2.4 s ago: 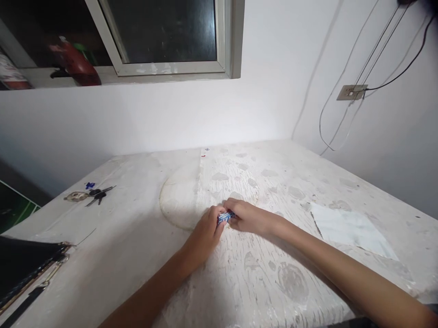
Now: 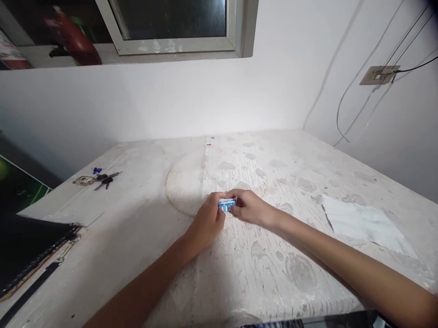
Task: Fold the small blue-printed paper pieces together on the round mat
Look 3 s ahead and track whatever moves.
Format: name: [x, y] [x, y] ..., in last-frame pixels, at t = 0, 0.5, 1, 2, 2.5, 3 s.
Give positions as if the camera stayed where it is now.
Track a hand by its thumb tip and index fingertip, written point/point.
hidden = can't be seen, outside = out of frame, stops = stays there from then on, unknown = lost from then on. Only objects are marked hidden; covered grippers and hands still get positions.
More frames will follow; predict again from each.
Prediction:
blue-printed paper pieces: [227, 204] [228, 206] [229, 204] [223, 198] stops
left hand: [219, 210]/[228, 199] [222, 199]/[224, 199] [224, 201]/[224, 200] [228, 198]/[227, 206] [226, 198]/[227, 208] [225, 196]/[226, 198]
right hand: [232, 209]/[225, 204] [234, 208]/[226, 207] [234, 208]/[225, 207] [227, 202]/[225, 197] [226, 200]/[230, 196] unknown

